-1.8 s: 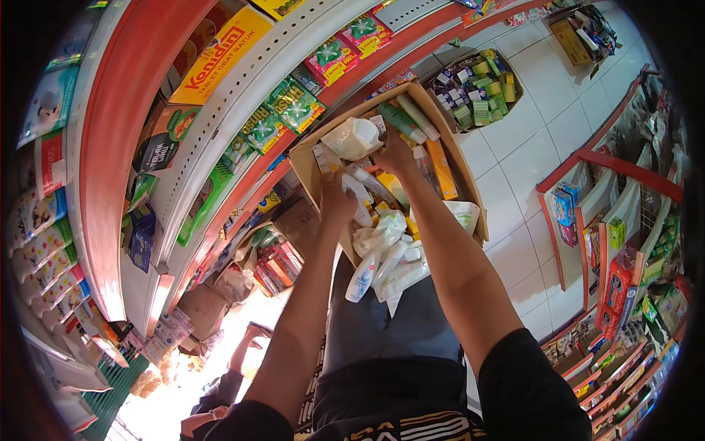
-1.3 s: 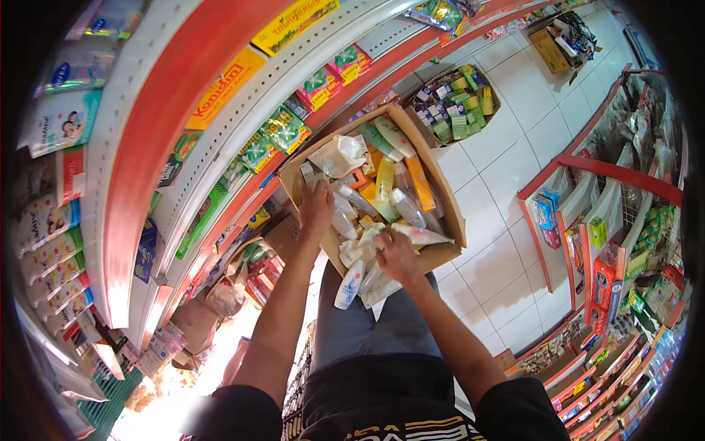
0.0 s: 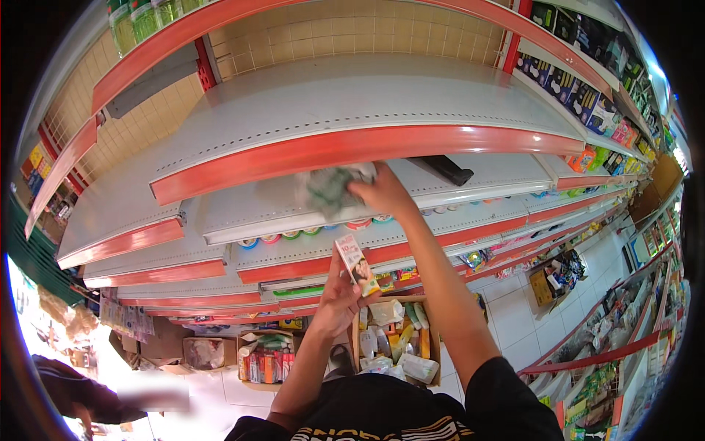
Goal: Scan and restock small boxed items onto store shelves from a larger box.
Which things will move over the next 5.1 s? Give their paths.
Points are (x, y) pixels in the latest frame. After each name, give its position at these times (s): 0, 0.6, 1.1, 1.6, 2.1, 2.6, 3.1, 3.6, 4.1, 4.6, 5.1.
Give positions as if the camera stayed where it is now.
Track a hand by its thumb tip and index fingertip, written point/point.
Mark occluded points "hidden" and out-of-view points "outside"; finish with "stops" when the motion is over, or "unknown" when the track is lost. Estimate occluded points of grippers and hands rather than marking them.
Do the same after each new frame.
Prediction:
checked cleaning cloth: (334, 190) (358, 236) (330, 237) (343, 181) (373, 176) stops
black barcode scanner: (446, 169) (446, 169) (446, 169) (446, 169) (453, 169) (451, 279) (487, 193) (410, 83) (406, 78) stops
white and yellow baby oil carton: (357, 266) hidden hidden (343, 243) (357, 222) (376, 222) (369, 235) (364, 151) outside outside outside
left hand: (361, 286)/(339, 245) (382, 302)/(382, 268) (330, 254)/(343, 239) (322, 239)/(342, 223) (332, 219)/(356, 208) (359, 219)/(365, 203) (355, 229)/(364, 200) (376, 162)/(349, 96) outside outside outside
right hand: (349, 190)/(344, 161) (377, 274)/(393, 230) (353, 267)/(359, 239) (377, 164)/(382, 144) (450, 174)/(466, 151) (438, 308)/(441, 296) (488, 233)/(497, 198) (428, 104)/(426, 72) (400, 99)/(399, 67) outside outside

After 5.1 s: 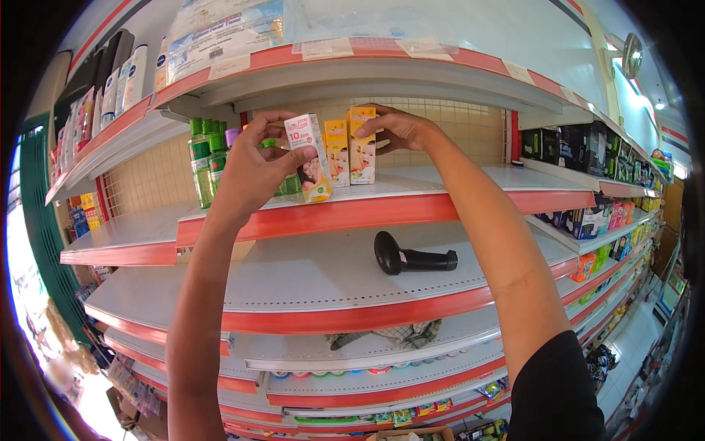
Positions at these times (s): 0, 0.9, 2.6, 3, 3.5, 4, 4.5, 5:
checked cleaning cloth: (386, 335) (386, 335) (386, 335) (386, 335) (386, 335) (386, 335) (386, 335) (350, 351)
white and yellow baby oil carton: (308, 159) (359, 153) hidden hidden hidden hidden hidden hidden
white and yellow baby oil carton: hidden hidden hidden outside outside outside (372, 413) (362, 392)
tall yellow baby product carton: (361, 146) (381, 143) hidden hidden hidden hidden hidden hidden
left hand: (314, 149)/(294, 120) (353, 129)/(339, 114) (406, 429)/(405, 425) outside outside outside (354, 406)/(379, 405) (349, 390)/(369, 385)
right hand: (354, 134)/(352, 116) (376, 131)/(369, 117) (567, 254)/(567, 241) outside outside outside (388, 413)/(398, 400) (365, 364)/(373, 351)

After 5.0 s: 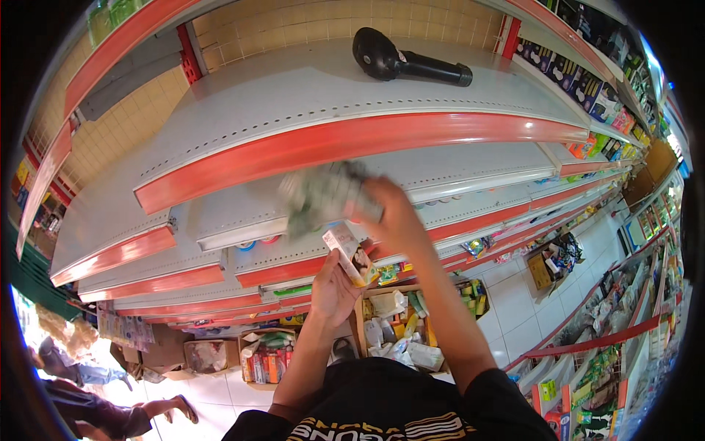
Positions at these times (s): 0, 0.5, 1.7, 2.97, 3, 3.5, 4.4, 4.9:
checked cleaning cloth: (327, 196) (439, 303) (404, 163) stops
black barcode scanner: (405, 62) (405, 62) (405, 62) (439, 273) (442, 272) (446, 109) (392, 63) (392, 63)
white and yellow baby oil carton: (349, 254) (364, 258) (354, 236) (387, 197) (388, 197) (390, 260) outside outside
left hand: (331, 252)/(355, 242) (353, 241)/(368, 233) (316, 224)/(338, 211) (377, 167)/(379, 166) (376, 168)/(379, 166) (368, 239)/(384, 207) unknown
right hand: (349, 213)/(356, 195) (495, 286)/(486, 253) (402, 212)/(409, 200) (435, 300)/(451, 273) (435, 300)/(452, 272) (474, 145)/(474, 92) (416, 44)/(409, 2) outside

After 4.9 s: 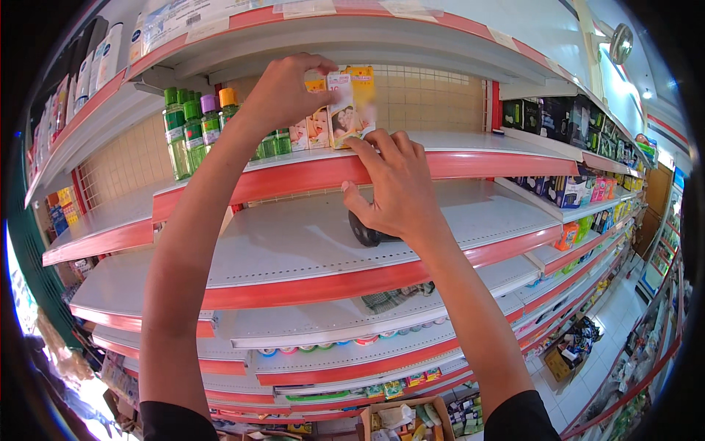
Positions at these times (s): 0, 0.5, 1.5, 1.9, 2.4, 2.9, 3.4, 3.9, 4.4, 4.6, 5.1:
checked cleaning cloth: (397, 297) (397, 297) (397, 297) (397, 297) (397, 297) (397, 297) (397, 297) (397, 297) (397, 297) (389, 301) (384, 367)
white and yellow baby oil carton: hidden hidden hidden hidden hidden hidden hidden (407, 420) (397, 384) (394, 362) (396, 351)
left hand: (336, 98)/(331, 68) (336, 118)/(329, 74) (333, 121)/(329, 77) (338, 305)/(328, 276) outside (396, 429)/(395, 426) (414, 421)/(402, 412) (404, 421)/(401, 417) (383, 370)/(404, 377) (380, 355)/(403, 352) (359, 360)/(377, 351)
right hand: (349, 187)/(357, 147) (348, 189)/(357, 148) (340, 170)/(354, 148) (443, 305)/(448, 290) outside (470, 425)/(453, 433) (476, 402)/(461, 413) (434, 408)/(430, 406) (402, 290)/(425, 263) (399, 280)/(412, 254) (408, 409)/(410, 381)

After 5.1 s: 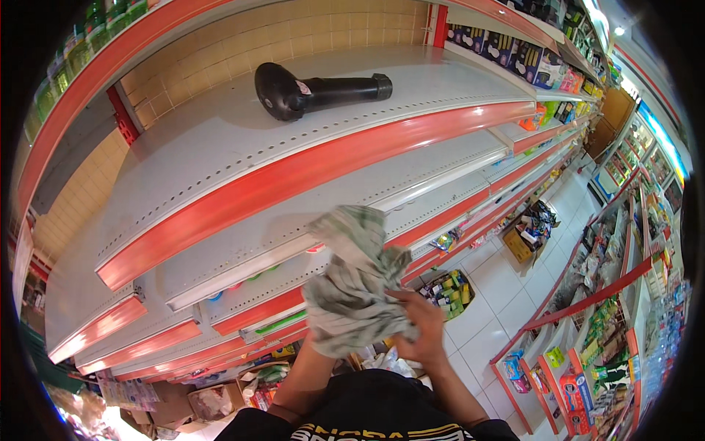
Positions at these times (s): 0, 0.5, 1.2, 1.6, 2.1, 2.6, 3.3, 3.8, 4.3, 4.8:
checked cleaning cloth: (355, 281) (347, 295) (383, 180) stops
black barcode scanner: (316, 90) (316, 90) (316, 90) (316, 90) (394, 132) (451, 219) (325, 72) (414, 35) stops
white and yellow baby oil carton: (364, 256) (365, 242) (358, 260) (337, 230) (327, 219) (353, 223) (344, 271) outside outside outside
left hand: (322, 277)/(340, 261) (350, 248)/(368, 234) (330, 249)/(333, 232) (310, 243)/(307, 226) (299, 231)/(301, 215) (325, 232)/(326, 213) (337, 256)/(301, 204) unknown
right hand: (395, 328)/(391, 295) (377, 299)/(370, 259) (382, 154)/(402, 128) (379, 117)/(379, 85) (427, 165)/(423, 136) (479, 242)/(465, 213) (350, 109)/(341, 71) (318, 134)/(324, 104) (231, 39)/outside (210, 40)/outside

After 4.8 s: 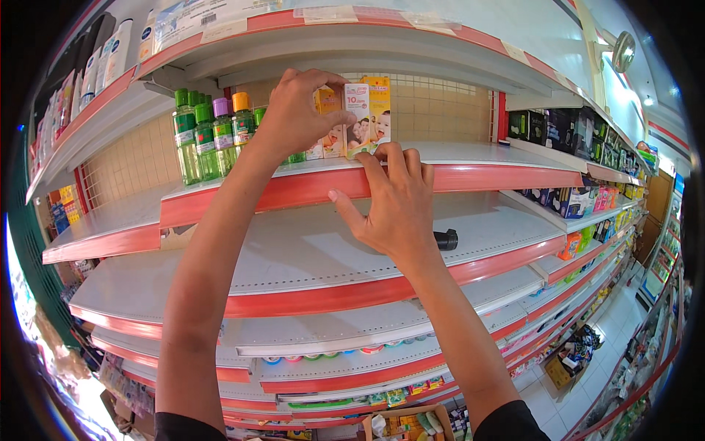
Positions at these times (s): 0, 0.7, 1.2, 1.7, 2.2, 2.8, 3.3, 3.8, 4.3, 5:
orange and green carton: hidden hidden hidden hidden hidden (402, 427) (402, 427) (405, 427) (411, 416) (396, 371)
left hand: (351, 121)/(340, 84) (350, 118)/(338, 84) (342, 118)/(338, 83) (342, 117)/(344, 83) (284, 250)/(267, 216) outside outside outside/(401, 437) (396, 437)/(409, 429) (397, 378)/(401, 375)
right hand: (337, 195)/(369, 165) (332, 190)/(369, 165) (323, 177)/(365, 167) (324, 169)/(366, 167) (427, 330)/(431, 320) outside outside outside outside (424, 290)/(426, 278)

